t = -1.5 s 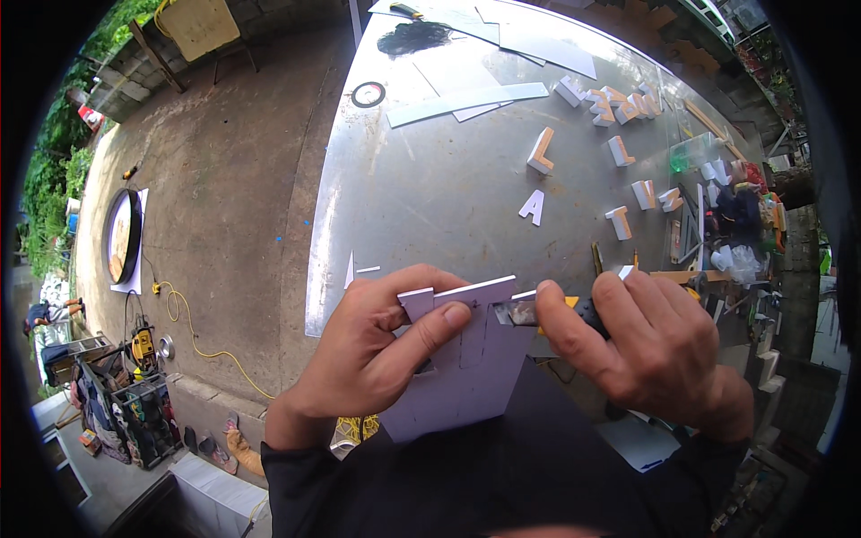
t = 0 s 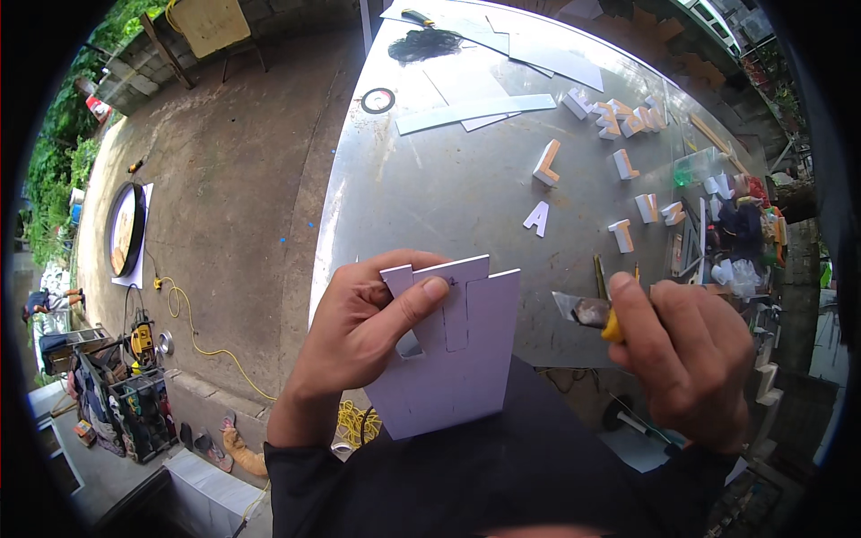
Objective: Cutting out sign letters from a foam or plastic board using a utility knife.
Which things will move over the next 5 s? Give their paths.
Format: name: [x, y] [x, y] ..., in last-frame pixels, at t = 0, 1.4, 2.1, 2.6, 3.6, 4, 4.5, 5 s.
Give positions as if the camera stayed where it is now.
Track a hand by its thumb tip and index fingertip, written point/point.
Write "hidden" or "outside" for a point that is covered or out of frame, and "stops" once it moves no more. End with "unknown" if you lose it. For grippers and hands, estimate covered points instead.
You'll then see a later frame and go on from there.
white foam board with traced letters: [447, 366] [459, 389] [462, 382] [419, 359] [453, 365] [454, 366] [448, 368] [444, 369]
yellow and black utility knife: [632, 327] [587, 338] [594, 325] [692, 265] [557, 339] [556, 340] [550, 333] [545, 324]
left hand: [439, 281]/[456, 273] [459, 334]/[468, 317] [462, 324]/[468, 310] [408, 290]/[426, 273] [483, 317]/[479, 290] stops
right hand: [621, 325]/[623, 277] [583, 328]/[560, 310] [590, 316]/[572, 298] [677, 287]/[683, 227] [561, 369]/[532, 309] [554, 373]/[526, 314] [546, 367]/[520, 306] [539, 359]/[513, 297]

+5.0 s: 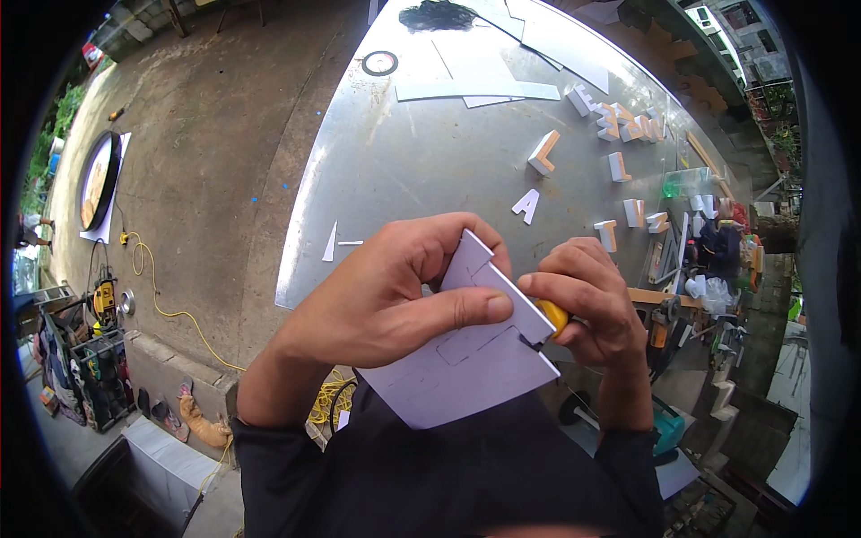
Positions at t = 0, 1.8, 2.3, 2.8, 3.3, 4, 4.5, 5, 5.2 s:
white foam board with traced letters: [453, 356] [442, 351] [437, 357] [454, 309] [471, 211] [397, 195] [433, 188] [430, 181] [435, 180]
yellow and black utility knife: [557, 315] [546, 299] [536, 312] [576, 302] [580, 273] [575, 274] [582, 324] [550, 353] [545, 354]
left hand: [510, 307]/[502, 275] [497, 334]/[500, 269] [486, 332]/[479, 255] [485, 279]/[477, 213] [459, 406]/[464, 349] [355, 251]/[364, 203] [466, 305]/[458, 251] [470, 317]/[457, 254] [476, 333]/[467, 268]
right hand: [549, 351]/[523, 282] [528, 334]/[523, 275] [520, 351]/[521, 294] [521, 336]/[556, 293] [549, 254]/[572, 254] [534, 271]/[556, 257] [525, 337]/[564, 304] [545, 391]/[533, 322] [521, 389]/[529, 318]

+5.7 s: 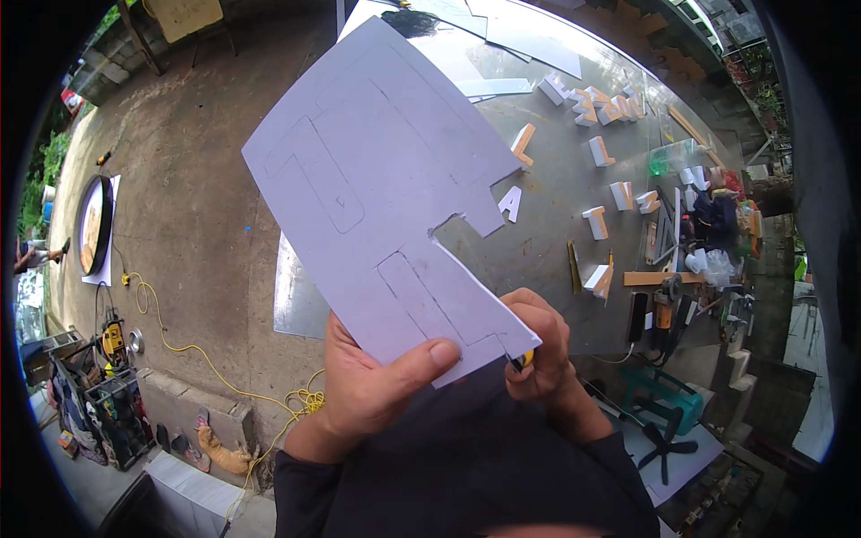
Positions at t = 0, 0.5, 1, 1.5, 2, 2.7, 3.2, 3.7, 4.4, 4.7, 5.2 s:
white foam board with traced letters: [385, 195] [386, 189] [397, 194] [405, 195] [404, 204] [403, 207] [402, 205] [404, 202] [398, 179] [400, 172] [375, 174]
yellow and black utility knife: [525, 358] [528, 352] [522, 358] [518, 358] hidden hidden hidden hidden [509, 326] [511, 323] [510, 353]
left hand: [450, 346]/[441, 292] [459, 343]/[449, 298] [471, 347]/[465, 298] [476, 348]/[468, 298] [475, 354]/[466, 299] [475, 355]/[465, 297] [473, 350]/[464, 299] [480, 347]/[465, 287] [460, 297]/[446, 258] [460, 296]/[447, 255] [406, 247]/[407, 223]
right hand: [501, 378]/[501, 316] [514, 368]/[497, 309] [514, 367]/[493, 307] [509, 362]/[492, 306] [494, 358]/[490, 305] [479, 337]/[486, 301] [476, 338]/[486, 299] [480, 330]/[485, 294] [511, 334]/[484, 286] [507, 333]/[488, 285] [505, 365]/[494, 314]

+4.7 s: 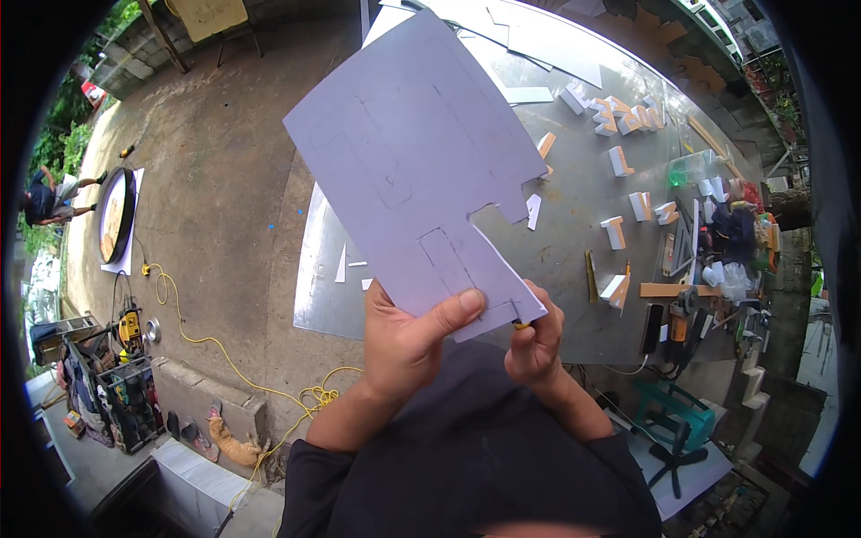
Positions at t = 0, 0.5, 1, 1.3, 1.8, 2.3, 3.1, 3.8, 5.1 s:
white foam board with traced letters: [420, 178] [396, 179] [321, 163] [321, 176] [325, 179] [398, 171] [604, 270] [621, 357] [411, 158]
yellow and black utility knife: [521, 324] [519, 353] [555, 329] [569, 325] [575, 324] [566, 321] hidden hidden [535, 308]
left hand: [472, 295]/[461, 256] [424, 248]/[426, 225] [394, 297]/[392, 258] [409, 314]/[396, 269] [431, 321]/[423, 288] [442, 315]/[445, 289] [454, 283]/[478, 246] [521, 352]/[543, 342] [405, 274]/[394, 257]
right hand: [516, 333]/[501, 288] [514, 365]/[506, 315] [519, 354]/[537, 298] [528, 353]/[537, 296] [531, 345]/[545, 290] [528, 342]/[542, 298] [530, 341]/[531, 295] [491, 291]/[513, 264] [493, 325]/[520, 287]

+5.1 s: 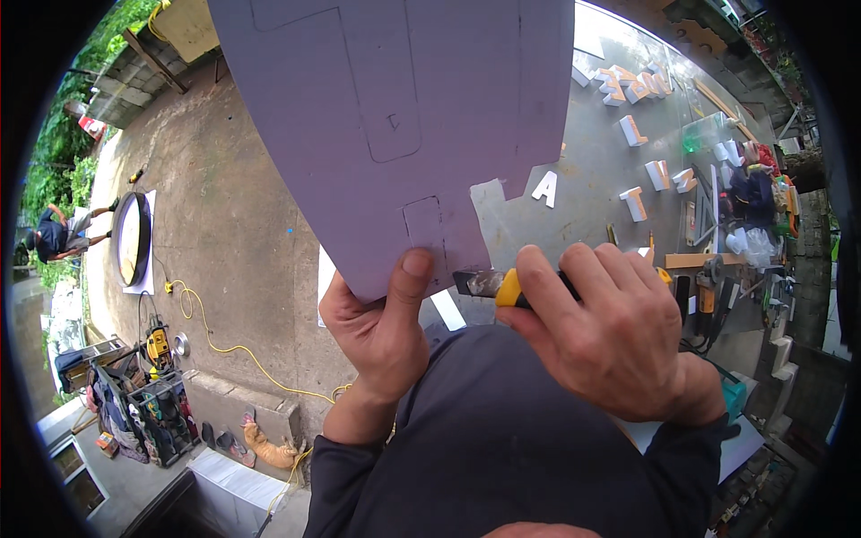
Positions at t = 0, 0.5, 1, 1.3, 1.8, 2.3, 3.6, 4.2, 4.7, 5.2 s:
white foam board with traced letters: [410, 141] [408, 146] [473, 115] [624, 316] [656, 403] [666, 401] [655, 278] [676, 298] [685, 292] [683, 288]
yellow and black utility knife: [558, 286] [557, 284] [515, 238] hidden hidden hidden hidden [547, 208] [558, 210] [554, 207]
left hand: [417, 262]/[405, 245] [422, 274]/[407, 254] [442, 233]/[429, 215] [492, 235]/[489, 201] [540, 333]/[574, 321] [560, 323]/[592, 314] [459, 168]/[509, 192] [530, 301]/[567, 283] [547, 307]/[575, 291] [537, 304]/[568, 292]
right hand: [515, 308]/[541, 266] [510, 304]/[538, 259] [488, 253]/[512, 213] [502, 253]/[533, 216] [533, 246]/[577, 221] [534, 222]/[578, 198] [513, 179]/[546, 132] [492, 225]/[525, 169] [506, 226]/[539, 175] [503, 219]/[534, 170]

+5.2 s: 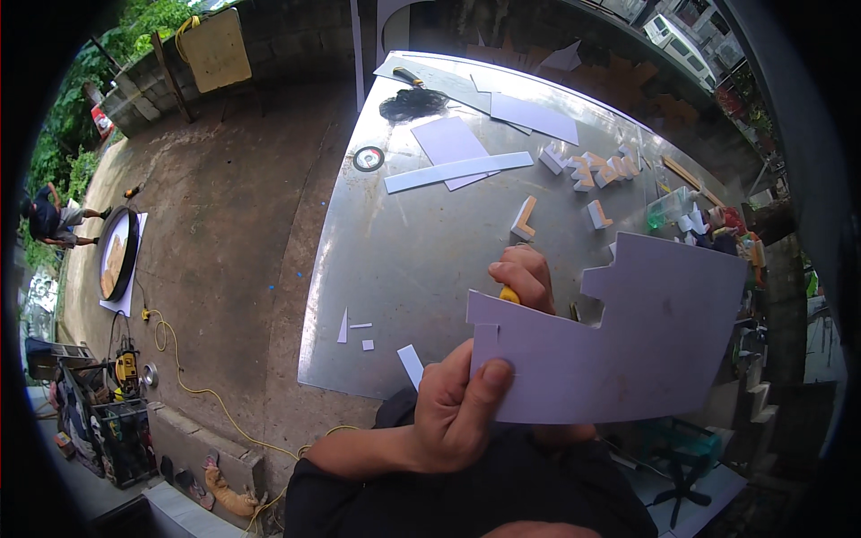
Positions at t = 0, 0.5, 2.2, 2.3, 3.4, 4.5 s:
white foam board with traced letters: [605, 350] [597, 330] [528, 374] [526, 377] [428, 347] [426, 361]
yellow and black utility knife: [510, 295] hidden [500, 274] [501, 276] [547, 308] [519, 296]
left hand: [491, 364]/[517, 357] [472, 342]/[503, 324] [456, 329]/[470, 316] [456, 329]/[470, 316] [399, 286]/[411, 277] [334, 386]/[423, 343]
right hand: [471, 303]/[496, 266] [467, 291]/[486, 265] [476, 291]/[484, 264] [484, 283]/[491, 259] [509, 325]/[515, 309] [478, 318]/[493, 307]

